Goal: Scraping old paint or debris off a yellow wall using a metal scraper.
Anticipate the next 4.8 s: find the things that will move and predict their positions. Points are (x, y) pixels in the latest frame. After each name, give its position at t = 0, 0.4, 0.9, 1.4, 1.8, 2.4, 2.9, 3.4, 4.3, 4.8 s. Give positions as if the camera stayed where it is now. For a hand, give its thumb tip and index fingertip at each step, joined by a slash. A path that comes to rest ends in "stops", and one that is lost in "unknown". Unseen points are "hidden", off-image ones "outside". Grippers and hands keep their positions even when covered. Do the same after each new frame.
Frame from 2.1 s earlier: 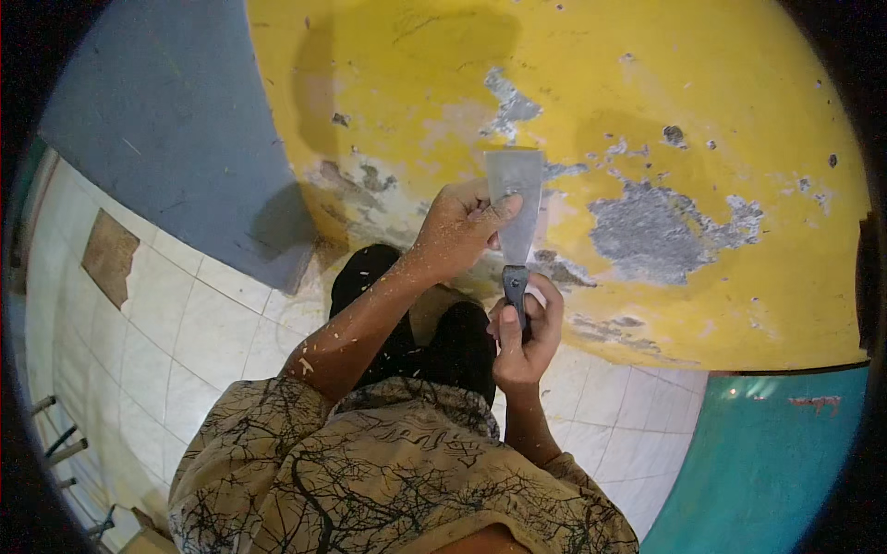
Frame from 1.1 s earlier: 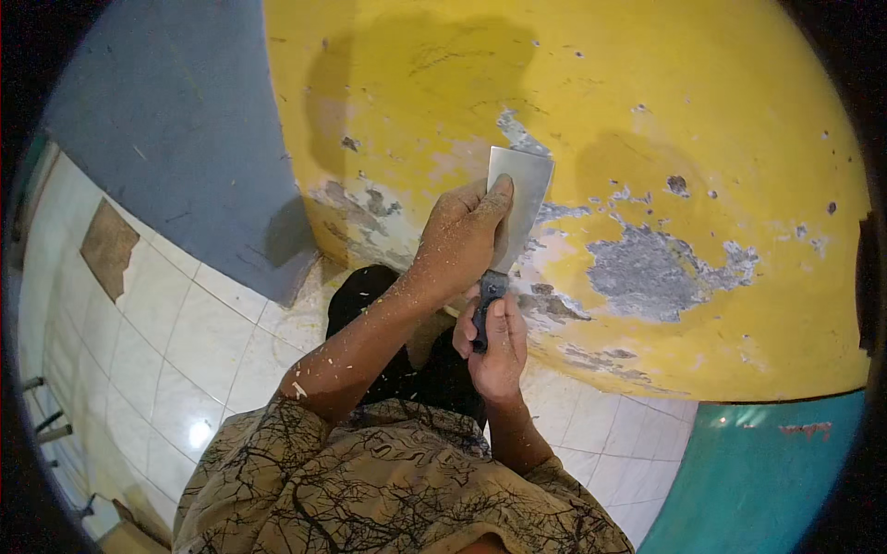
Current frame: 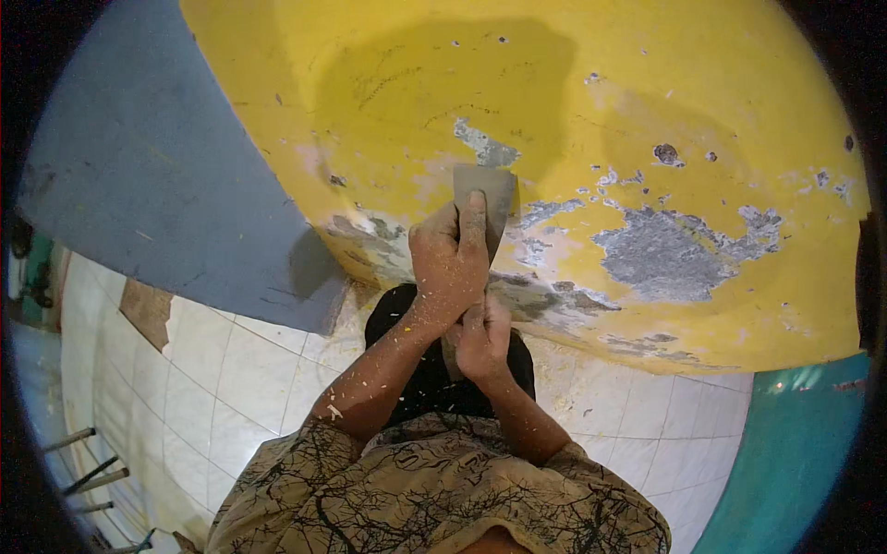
metal scraper with black handle: (480, 253) (477, 262) (485, 261) (483, 261) (487, 251) (484, 253) (492, 264) (479, 262) (481, 258) (473, 271)
left hand: (478, 197)/(468, 231) (471, 202)/(462, 241) (481, 197)/(471, 238) (481, 200)/(468, 239) (488, 189)/(475, 230) (489, 191)/(483, 229) (529, 261)/(512, 253) (496, 297)/(493, 278) (505, 304)/(500, 285) (504, 309)/(488, 290)
right hand: (472, 297)/(458, 311) (472, 300)/(455, 319) (483, 295)/(467, 316) (476, 292)/(456, 314) (477, 281)/(465, 297) (473, 287)/(464, 298) (496, 313)/(480, 318) (468, 302)/(451, 323) (477, 315)/(459, 317) (468, 312)/(455, 324)

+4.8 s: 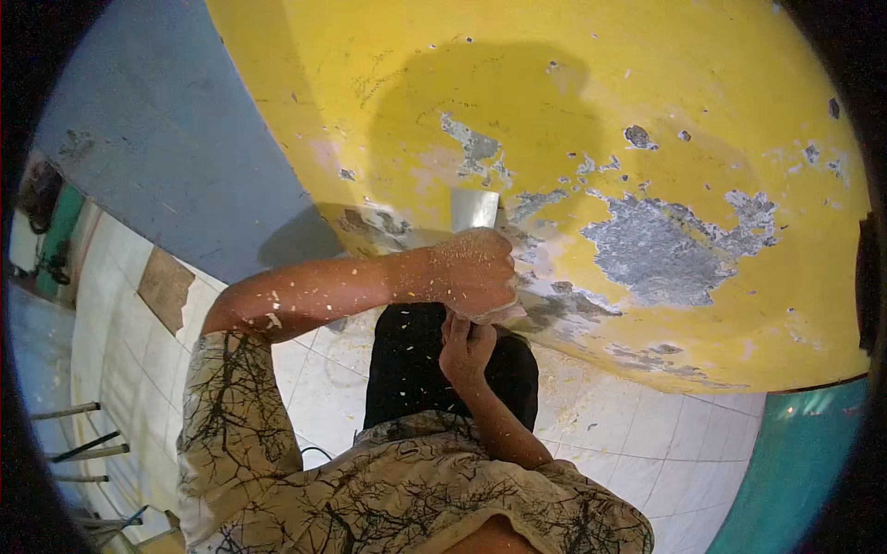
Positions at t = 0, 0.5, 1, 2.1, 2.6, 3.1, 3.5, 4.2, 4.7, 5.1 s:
metal scraper with black handle: (473, 266) (478, 256) (492, 243) (464, 235) (501, 225) (480, 220) (479, 234) (476, 237) (489, 191) (486, 200)
left hand: (500, 304)/(485, 284) (494, 293)/(492, 279) (512, 284)/(512, 269) (492, 277)/(485, 259) (525, 271)/(516, 254) (510, 264)/(497, 247) (504, 267)/(499, 251) (513, 281)/(499, 256) (528, 246)/(519, 228) (525, 261)/(514, 238)
right hand: (466, 305)/(454, 318) (470, 299)/(462, 312) (478, 296)/(472, 308) (443, 277)/(429, 300) (485, 272)/(476, 293) (457, 269)/(454, 278) (460, 277)/(456, 281) (464, 275)/(458, 295) (473, 243)/(467, 267) (471, 253)/(467, 272)

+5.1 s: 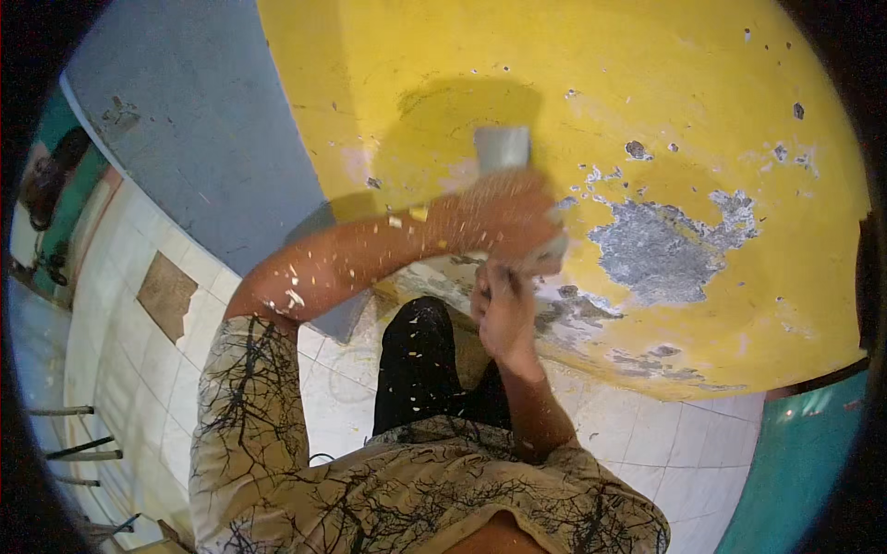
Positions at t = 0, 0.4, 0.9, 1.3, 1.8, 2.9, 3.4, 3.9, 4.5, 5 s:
metal scraper with black handle: (506, 211) (500, 210) (529, 180) (503, 214) (493, 245) (490, 243) (507, 216) (515, 233) (524, 308) (517, 261)
left hand: (540, 266)/(530, 245) (533, 259)/(518, 237) (559, 242)/(544, 219) (540, 267)/(526, 245) (523, 289)/(516, 270) (525, 281)/(512, 262) (545, 269)/(527, 245) (560, 276)/(545, 255) (492, 259)/(480, 252) (479, 185)/(500, 201)
right hand: (492, 258)/(487, 275) (485, 251)/(480, 274) (505, 236)/(500, 269) (487, 256)/(482, 285) (478, 279)/(474, 304) (481, 274)/(475, 304) (489, 266)/(484, 294) (505, 282)/(496, 297) (519, 344)/(509, 355) (536, 324)/(556, 299)

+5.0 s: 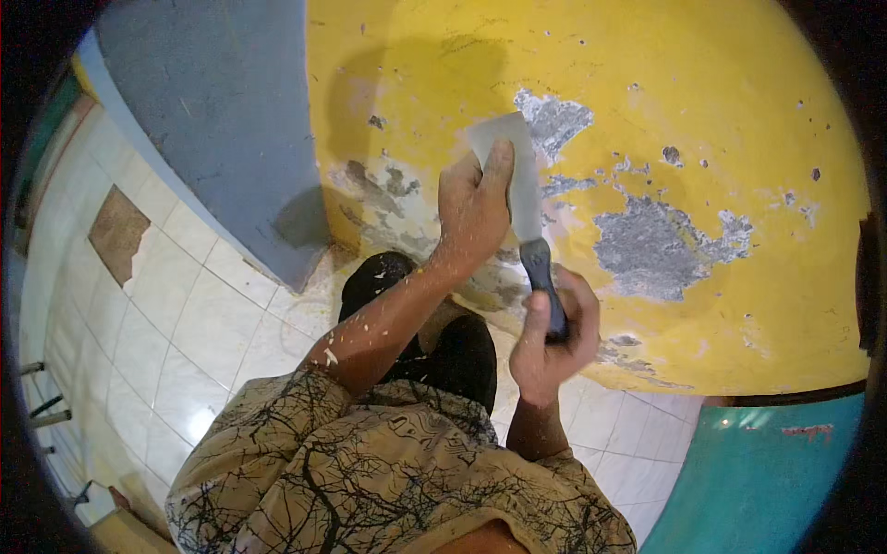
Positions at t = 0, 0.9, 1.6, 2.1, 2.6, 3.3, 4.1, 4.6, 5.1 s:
metal scraper with black handle: (528, 229) (538, 214) (552, 226) (553, 229) (548, 216) (552, 225) (544, 187) (557, 205) (567, 206)
left hand: (503, 144)/(516, 165) (532, 155)/(536, 186) (541, 170)/(541, 213) (543, 172)/(541, 218) (531, 165)/(539, 206) (535, 171)/(539, 222) (588, 219)/(561, 204) (603, 242)/(571, 222) (615, 245)/(578, 230)
right hand: (539, 296)/(559, 274) (529, 276)/(548, 250) (555, 277)/(572, 252) (554, 280)/(573, 257) (554, 267)/(573, 244) (556, 276)/(572, 265) (560, 243)/(572, 250) (574, 264)/(587, 271) (582, 265)/(593, 276)

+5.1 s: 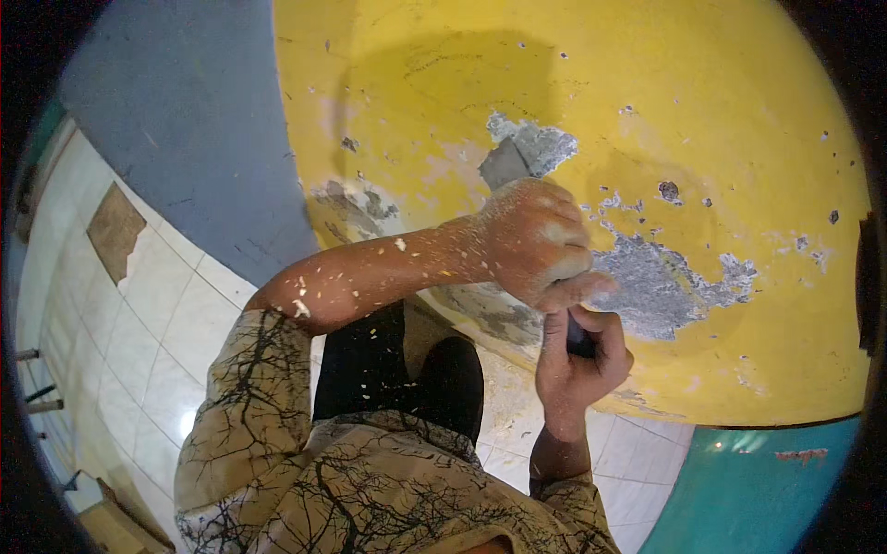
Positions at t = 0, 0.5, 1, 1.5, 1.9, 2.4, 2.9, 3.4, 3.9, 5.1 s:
left hand: (596, 291)/(554, 273) (584, 286)/(550, 270) (588, 278)/(548, 264) (595, 276)/(552, 267) (600, 282)/(555, 267) (597, 251)/(551, 249) (605, 256)/(561, 253) (599, 254)/(574, 253) (600, 247)/(579, 238) (581, 270)/(561, 260)
right hand: (558, 309)/(570, 321) (555, 317)/(568, 334) (557, 315)/(567, 334) (564, 298)/(574, 320) (568, 318)/(579, 335) (601, 328)/(591, 334) (666, 421)/(614, 395) (647, 423)/(622, 387) (651, 428)/(632, 395) (630, 438)/(623, 409)

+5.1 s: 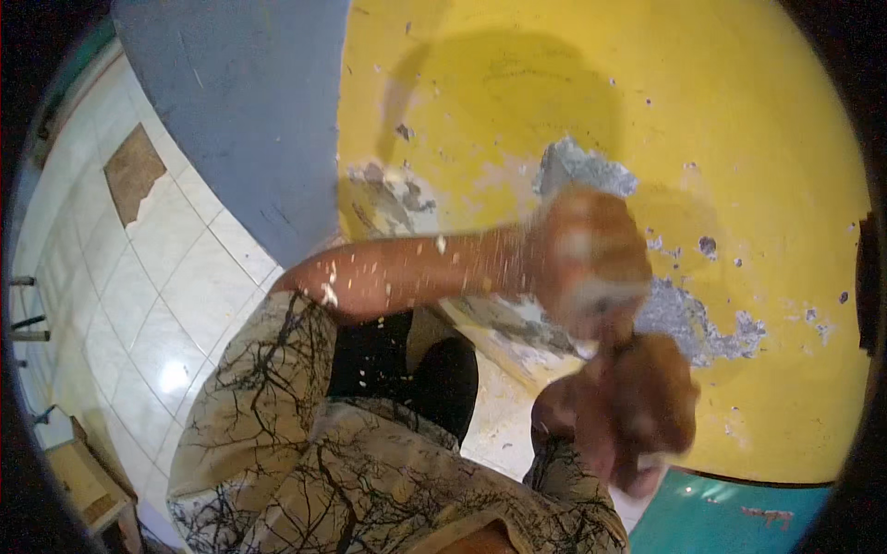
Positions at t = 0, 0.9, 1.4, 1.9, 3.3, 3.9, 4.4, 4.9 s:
metal scraper with black handle: (601, 283) (599, 292) (604, 271) (588, 240) (594, 252) (595, 256) (595, 247) (597, 247)
left hand: (623, 306)/(609, 294) (623, 296)/(599, 283) (631, 283)/(611, 272) (603, 265)/(591, 251) (614, 280)/(596, 264) (613, 268)/(598, 253) (599, 241)/(587, 235) (615, 240)/(605, 233)
right hand: (645, 467)/(637, 441) (644, 445)/(628, 404) (663, 482)/(646, 438) (661, 379)/(642, 384) (620, 436)/(612, 413) (628, 453)/(614, 412) (595, 379)/(604, 382) (621, 397)/(608, 372)

